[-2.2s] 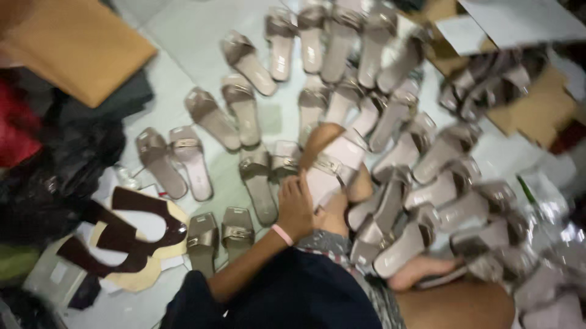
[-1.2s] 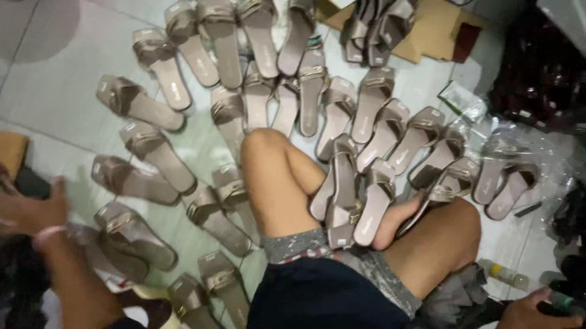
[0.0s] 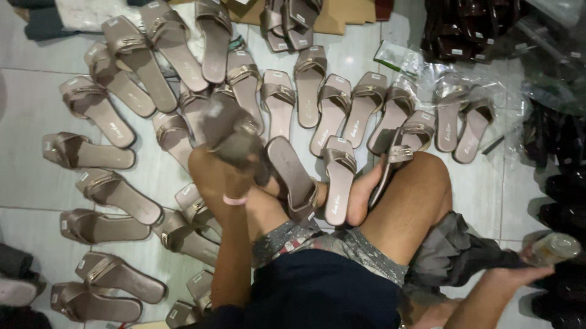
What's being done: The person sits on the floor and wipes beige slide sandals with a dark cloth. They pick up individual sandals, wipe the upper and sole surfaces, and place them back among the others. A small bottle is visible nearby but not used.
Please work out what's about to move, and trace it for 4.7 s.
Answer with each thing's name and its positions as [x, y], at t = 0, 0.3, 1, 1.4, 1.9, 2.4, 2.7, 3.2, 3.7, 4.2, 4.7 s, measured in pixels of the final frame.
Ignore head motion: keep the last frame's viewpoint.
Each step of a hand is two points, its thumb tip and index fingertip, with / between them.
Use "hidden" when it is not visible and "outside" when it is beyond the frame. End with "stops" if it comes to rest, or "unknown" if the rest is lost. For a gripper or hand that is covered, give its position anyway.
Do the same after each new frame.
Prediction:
beige slide sandal with buckle: [233, 137] [261, 152] [356, 189] [347, 186] [344, 187] [289, 234] [279, 234] [262, 204] [267, 207] [264, 209] [268, 212]
dark grey cloth: [458, 254] [453, 252] [441, 247] [420, 251] [420, 258] [403, 265] [398, 266] [392, 254] [383, 233] [381, 233] [388, 228]
small clear bottle with yellow label: [551, 249] [490, 219] stops
left hand: [238, 155]/[237, 139] [230, 153]/[274, 138] [329, 152]/[385, 168] [325, 146]/[371, 157] [312, 151]/[364, 165] [273, 222]/[300, 220] [259, 253]/[284, 240] [225, 235]/[258, 218] [226, 236]/[257, 218] [272, 264]/[240, 239] [268, 268]/[243, 247]

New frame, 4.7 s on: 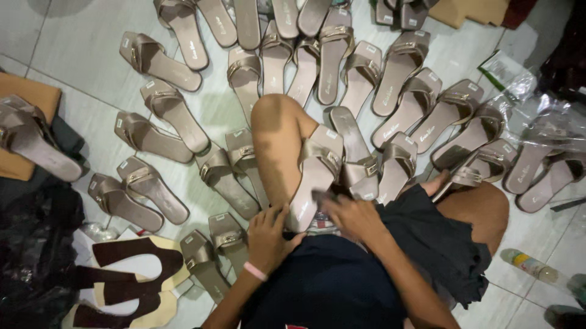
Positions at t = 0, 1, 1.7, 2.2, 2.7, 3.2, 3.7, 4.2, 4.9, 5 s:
beige slide sandal with buckle: [315, 178] [333, 182] [317, 183] [301, 195] [297, 197] [297, 194] [300, 196] [299, 197] [296, 185] [297, 183]
dark grey cloth: [430, 239] [434, 238] [432, 239] [438, 238] [431, 230] [437, 231] stops
left hand: [303, 232]/[286, 203] [334, 191]/[333, 159] [317, 183]/[315, 162] [299, 193]/[290, 170] [297, 195]/[289, 174] [296, 193]/[286, 174] [299, 195]/[291, 174] [298, 198]/[288, 178] [289, 192]/[284, 157] [298, 196]/[288, 161]
right hand: [325, 214]/[322, 205] [353, 186]/[354, 176] [340, 207]/[335, 196] [344, 188]/[332, 176] [325, 179]/[319, 163] [333, 185]/[331, 170] [331, 182]/[324, 167] [329, 175]/[323, 163] [350, 169]/[350, 156] [347, 175]/[350, 162]

